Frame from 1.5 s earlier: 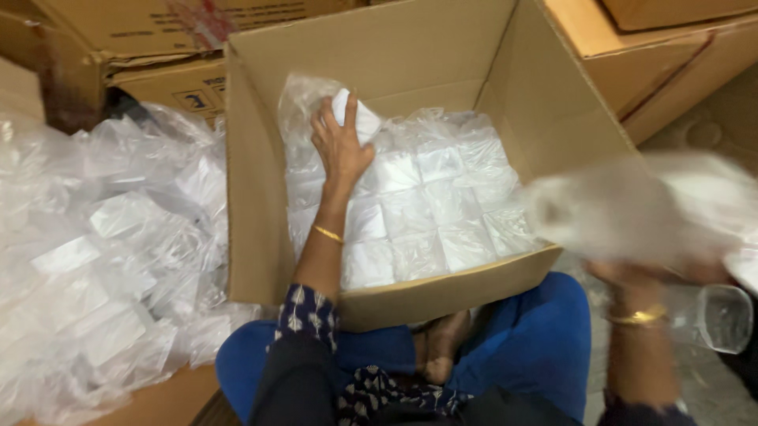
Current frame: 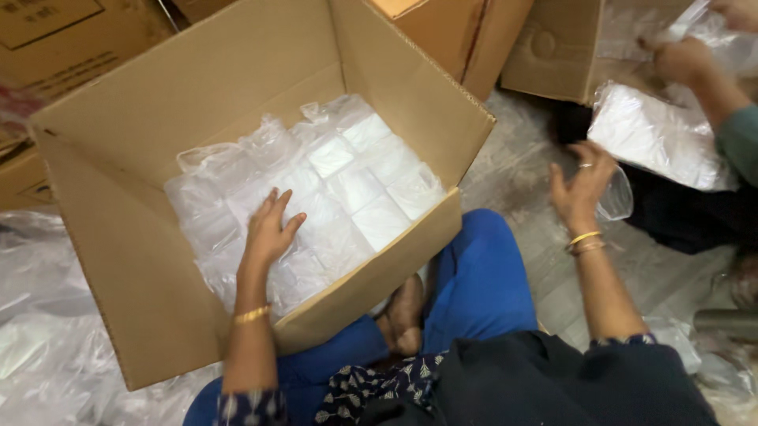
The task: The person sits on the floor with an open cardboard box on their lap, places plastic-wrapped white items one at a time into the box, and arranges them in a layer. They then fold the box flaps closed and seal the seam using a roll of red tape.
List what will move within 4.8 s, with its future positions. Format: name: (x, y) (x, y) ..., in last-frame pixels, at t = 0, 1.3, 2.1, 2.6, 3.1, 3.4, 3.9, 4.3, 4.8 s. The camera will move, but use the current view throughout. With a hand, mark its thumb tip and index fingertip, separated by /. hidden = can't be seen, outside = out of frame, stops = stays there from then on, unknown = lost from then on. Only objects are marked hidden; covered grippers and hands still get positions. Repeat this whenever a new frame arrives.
plastic-wrapped white container: hidden (303, 104) (302, 120) stops
plastic-wrapped white container: hidden outside (249, 246) (336, 91) (336, 82) (340, 93) stops
left hand: (303, 213)/(287, 186) (104, 418)/outside (314, 272)/(249, 271) (326, 254)/(288, 223) (329, 256)/(291, 227) (331, 257)/(298, 230) (271, 298)/(255, 298) (154, 404)/outside (208, 380)/(154, 383)
right hand: (550, 170)/(576, 149) (300, 98)/(304, 66) (312, 229)/(282, 188) (335, 72)/(345, 53) (330, 109)/(325, 66) (322, 122)/(338, 75) (339, 167)/(338, 125) (380, 209)/(353, 203) (514, 209)/(485, 235)

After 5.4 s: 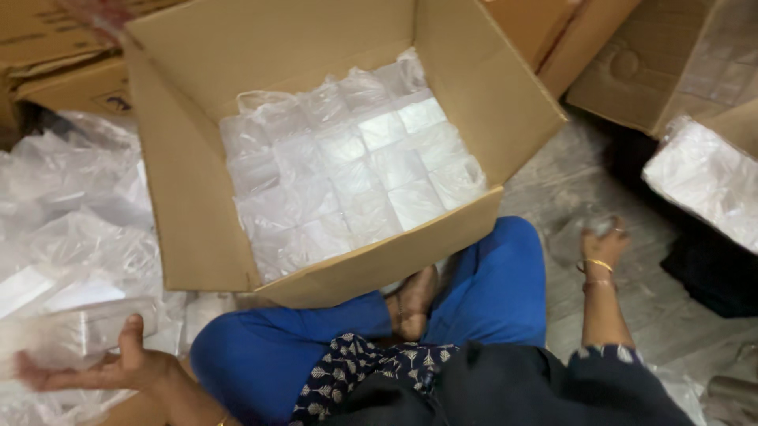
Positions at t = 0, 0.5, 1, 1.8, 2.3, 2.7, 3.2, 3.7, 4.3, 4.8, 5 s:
clear wrapped container: (586, 231) (436, 183) (340, 211) hidden hidden hidden hidden hidden hidden hidden hidden
plastic-wrapped white container: (83, 334) (314, 249) (271, 231) (245, 252) stops
plastic-wrapped white container: hidden hidden hidden (82, 212) (82, 212) (104, 238) outside (318, 170) hidden hidden hidden
plastic-wrapped white container: hidden hidden hidden hidden hidden hidden hidden (105, 190) (91, 193) (287, 60) (286, 137)
left hand: (145, 318)/(56, 339) (329, 276)/(341, 251) (342, 262)/(298, 219) (119, 211)/(43, 204) (146, 218)/(61, 225) (208, 252)/(164, 233) (119, 238)/(16, 243) (134, 190)/(77, 196) (104, 200)/(61, 205) (123, 130)/(102, 122) (191, 155)/(153, 132)
right hand: (590, 219)/(623, 204) (459, 180)/(456, 166) (328, 239)/(323, 199) (318, 267)/(296, 221) (318, 267)/(298, 220) (318, 265)/(298, 219) (311, 233)/(310, 170) (333, 129)/(337, 123) (270, 192)/(263, 142) (298, 51)/(319, 16) (279, 116)/(290, 96)

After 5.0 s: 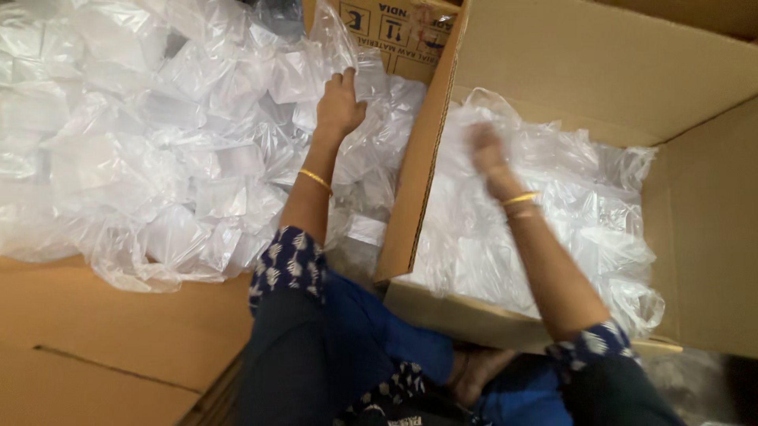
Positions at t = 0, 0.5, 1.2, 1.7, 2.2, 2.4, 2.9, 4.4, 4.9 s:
plastic-wrapped white container: (464, 148) (442, 160) (446, 153) stops
plastic-wrapped white container: hidden (355, 121) (560, 82) (466, 107) (457, 112) stops
plastic-wrapped white container: hidden hidden hidden hidden hidden (353, 178) (307, 100) (497, 194) (481, 158)
left hand: (365, 103)/(353, 63) (360, 139)/(341, 86) (383, 96)/(339, 43) (378, 183)/(356, 136) (399, 195)/(362, 149) (382, 207)/(365, 162) (338, 119)/(270, 70) (438, 246)/(442, 183) (363, 253)/(366, 217)
right hand: (473, 126)/(490, 113) (412, 198)/(419, 154) (583, 79)/(608, 63) (443, 108)/(467, 85) (420, 136)/(422, 103) (409, 159)/(419, 117) (449, 212)/(518, 165) (491, 261)/(572, 192) (506, 132)/(524, 125)

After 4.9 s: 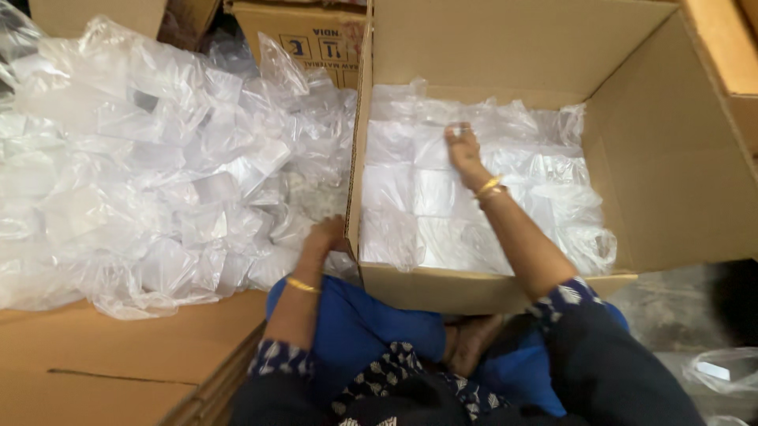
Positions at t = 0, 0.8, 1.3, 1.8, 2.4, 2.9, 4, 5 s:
plastic-wrapped white container: hidden (376, 164) (446, 99) (442, 105) stops
plastic-wrapped white container: hidden hidden hidden (297, 234) (309, 172) (458, 247) (489, 233) hidden
plastic-wrapped white container: hidden hidden hidden hidden hidden hidden (202, 119) (475, 199)
left hand: (349, 256)/(347, 222) (383, 219)/(358, 184) (301, 192)/(280, 174) (339, 264)/(330, 236) (319, 193)/(297, 168) (443, 277)/(433, 233) (213, 136)/(165, 132) (244, 215)/(191, 203)
right hand: (450, 118)/(468, 109) (442, 218)/(455, 137) (454, 85)/(487, 64) (399, 149)/(418, 111) (437, 211)/(419, 205) (471, 281)/(487, 218) (485, 228)/(494, 204) (447, 216)/(453, 173)

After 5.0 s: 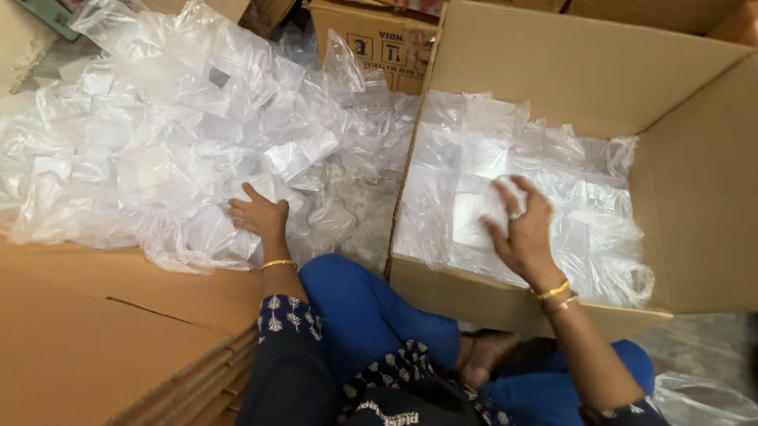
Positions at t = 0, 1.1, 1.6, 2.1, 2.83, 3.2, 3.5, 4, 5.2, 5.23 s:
plastic-wrapped white container: (509, 215) hidden (536, 213) stops
plastic-wrapped white container: (267, 199) (517, 238) (522, 167) (526, 170) stops
plastic-wrapped white container: hidden hidden hidden (293, 203) (558, 126) (539, 123) (538, 117) (540, 129) stops
plastic-wrapped white container: hidden hidden hidden hidden (245, 224) (245, 224) (229, 231) (216, 236) (513, 290) (532, 287)
left hand: (283, 199)/(238, 180) (488, 282)/(507, 251) (280, 164)/(252, 152) (317, 220)/(283, 180) (439, 255)/(393, 228) (324, 217)/(280, 204) (247, 212)/(202, 212) (273, 214)/(231, 205) (466, 338)/(462, 310) (474, 336)/(470, 307)
right hand: (479, 228)/(491, 187) (517, 247)/(523, 199) (528, 163)/(533, 150) (500, 201)/(518, 169) (522, 176)/(572, 111) (511, 148)/(519, 114) (515, 154)/(514, 114) (487, 199)/(503, 158) (532, 290)/(533, 235) (532, 278)/(534, 234)

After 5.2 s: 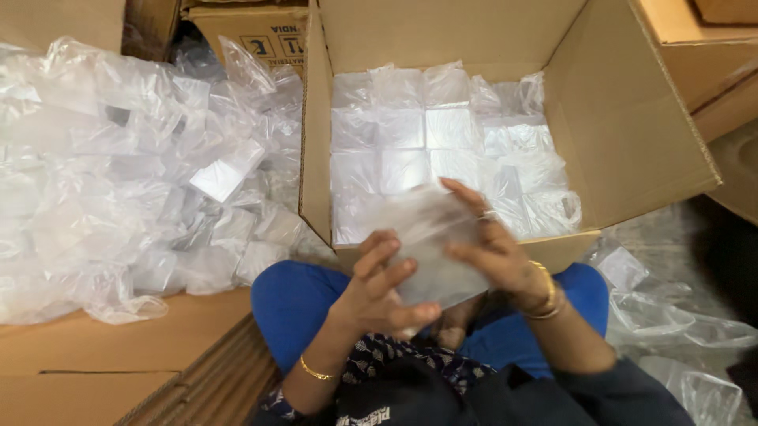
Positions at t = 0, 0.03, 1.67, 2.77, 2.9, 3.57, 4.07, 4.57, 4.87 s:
plastic-wrapped white container: (429, 246) (447, 239) hidden hidden hidden hidden hidden hidden hidden
plastic-wrapped white container: hidden hidden (447, 233) (498, 163) (496, 162) (501, 165) (507, 169) stops
plastic-wrapped white container: hidden hidden (216, 266) (220, 261) (214, 256) (470, 189) (493, 129) stops
plastic-wrapped white container: hidden hidden hidden hidden hidden hidden hidden (290, 244) (276, 217)
left hand: (416, 303)/(393, 279) (422, 299)/(397, 274) (420, 288)/(417, 243) (268, 255)/(214, 237) (256, 240)/(204, 230) (361, 255)/(287, 243) (277, 254)/(234, 240) (297, 259)/(274, 220) (349, 233)/(326, 199)
right hand: (462, 241)/(453, 189) (464, 229)/(459, 187) (472, 264)/(471, 163) (464, 212)/(476, 171) (464, 210)/(473, 171) (470, 237)/(487, 149) (462, 157)/(467, 119) (440, 215)/(442, 170) (441, 215)/(444, 170)

